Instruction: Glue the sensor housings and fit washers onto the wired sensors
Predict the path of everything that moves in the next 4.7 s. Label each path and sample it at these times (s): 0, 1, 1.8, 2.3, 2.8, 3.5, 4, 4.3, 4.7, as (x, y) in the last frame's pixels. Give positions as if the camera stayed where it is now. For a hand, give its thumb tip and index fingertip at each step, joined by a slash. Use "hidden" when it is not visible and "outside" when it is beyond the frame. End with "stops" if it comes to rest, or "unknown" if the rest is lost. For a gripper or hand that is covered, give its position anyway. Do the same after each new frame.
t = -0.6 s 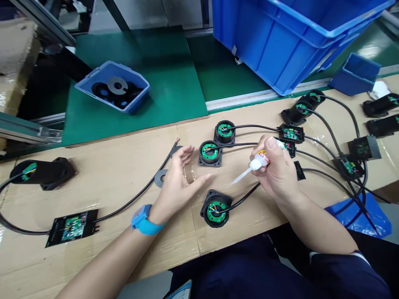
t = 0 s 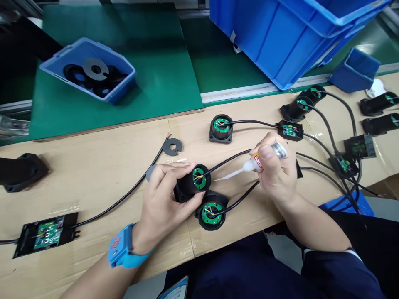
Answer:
white glue bottle with long nozzle: (259, 162) (250, 165) (243, 155) (242, 155) (250, 148) (176, 77) (169, 86) stops
black wired sensor housing: (194, 182) (196, 186) (208, 179) (208, 179) (207, 175) (207, 170) stops
dark slotted washer: (151, 173) (151, 173) (151, 173) (151, 173) (151, 173) (161, 175) (164, 194) (202, 211) (197, 222)
left hand: (199, 185)/(194, 166) (201, 188)/(201, 168) (213, 193)/(207, 162) (212, 193)/(208, 162) (213, 186)/(207, 158) (159, 184)/(152, 175) (157, 206)/(152, 207) (214, 231)/(192, 227) (211, 244)/(194, 236)
right hand: (261, 145)/(258, 159) (234, 162)/(240, 167) (232, 148)/(239, 158) (228, 150)/(236, 160) (250, 131)/(248, 147) (167, 91)/(172, 73) (211, 131)/(208, 114) (243, 194)/(238, 192) (239, 205)/(246, 202)

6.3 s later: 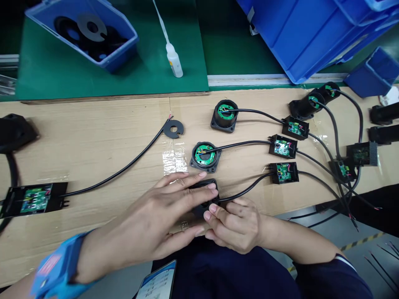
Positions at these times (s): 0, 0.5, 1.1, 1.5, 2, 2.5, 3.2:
left hand: (203, 219)/(217, 191) (204, 193)/(211, 181) (209, 197)/(221, 182) (214, 193)/(216, 191) (217, 191)/(216, 190) (215, 192)/(218, 191) (214, 189)/(215, 182)
right hand: (205, 234)/(207, 223) (209, 228)/(207, 219) (209, 229)/(209, 221) (208, 228)/(210, 220) stops

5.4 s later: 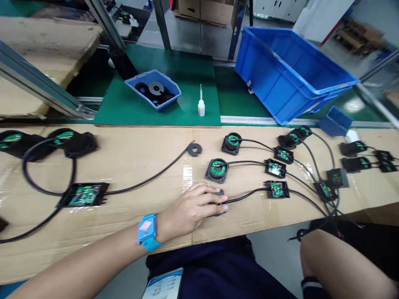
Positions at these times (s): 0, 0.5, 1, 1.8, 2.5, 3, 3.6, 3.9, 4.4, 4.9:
dark slotted washer: (195, 149) (195, 149) (195, 149) (195, 149) (195, 149) (198, 159) (199, 161) (218, 161) (224, 162) (223, 165)
left hand: (216, 207)/(229, 209) (214, 205)/(228, 209) (212, 204)/(227, 205) (220, 177)/(222, 169) (200, 155)/(198, 145) (200, 161)/(203, 156) (204, 163)/(203, 156) (216, 169)/(220, 149) (227, 170)/(229, 154) (220, 172)/(226, 161)

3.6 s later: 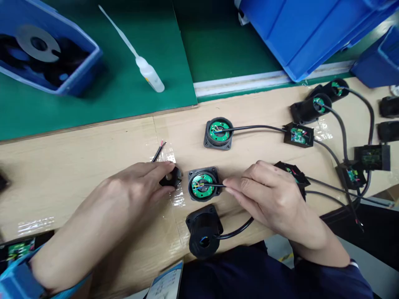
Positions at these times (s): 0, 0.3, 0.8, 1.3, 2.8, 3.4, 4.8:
dark slotted washer: (170, 177) (194, 187) (206, 183) (206, 186) (199, 191) (204, 189) (206, 191)
left hand: (174, 187)/(176, 166) (190, 208)/(192, 169) (210, 204)/(213, 170) (200, 206)/(210, 177) (204, 197)/(210, 169) (202, 191)/(217, 171) (216, 177)/(221, 179)
right hand: (233, 189)/(225, 185) (235, 187)/(227, 186) (237, 187)/(227, 186) (215, 224)/(214, 196) (215, 216)/(213, 199) (222, 215)/(212, 196) (235, 209)/(219, 198)

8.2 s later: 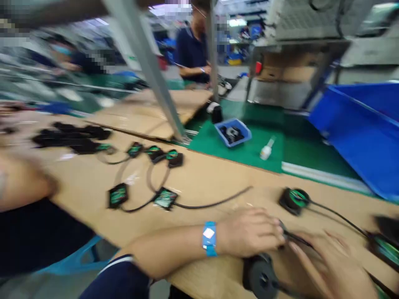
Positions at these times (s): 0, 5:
black wired sensor housing: (279, 235) (282, 206)
black wired sensor housing: (260, 276) (274, 231)
dark slotted washer: (264, 281) (275, 233)
dark slotted washer: (280, 233) (285, 205)
left hand: (278, 245)/(282, 244) (271, 242)/(297, 227)

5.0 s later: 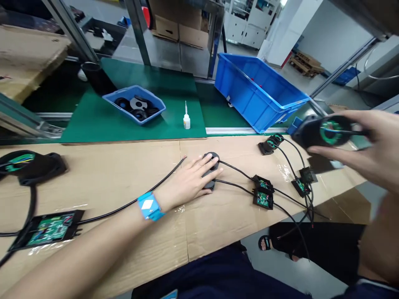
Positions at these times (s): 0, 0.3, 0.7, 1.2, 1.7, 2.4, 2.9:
white glue bottle with long nozzle: (186, 121) (186, 121) (186, 121) (186, 121) (184, 120) (233, 167) (243, 170)
black wired sensor housing: (211, 161) (216, 149) stops
black wired sensor housing: (209, 182) (218, 168) (213, 165) stops
black wired sensor housing: hidden (276, 195) (201, 204) (200, 205) (200, 205) (200, 204) (195, 213)
dark slotted washer: (210, 183) (218, 168) (215, 163) stops
dark slotted washer: (213, 159) (217, 147) stops
dark slotted washer: (138, 104) (138, 104) (139, 104) (140, 104) (144, 146) (147, 157) (147, 157)
left hand: (211, 191)/(223, 170) (220, 177)/(227, 155) (141, 108)/(137, 106) (143, 101)/(132, 99) (145, 136)/(145, 139) (211, 214)/(206, 194) (203, 215)/(201, 193)

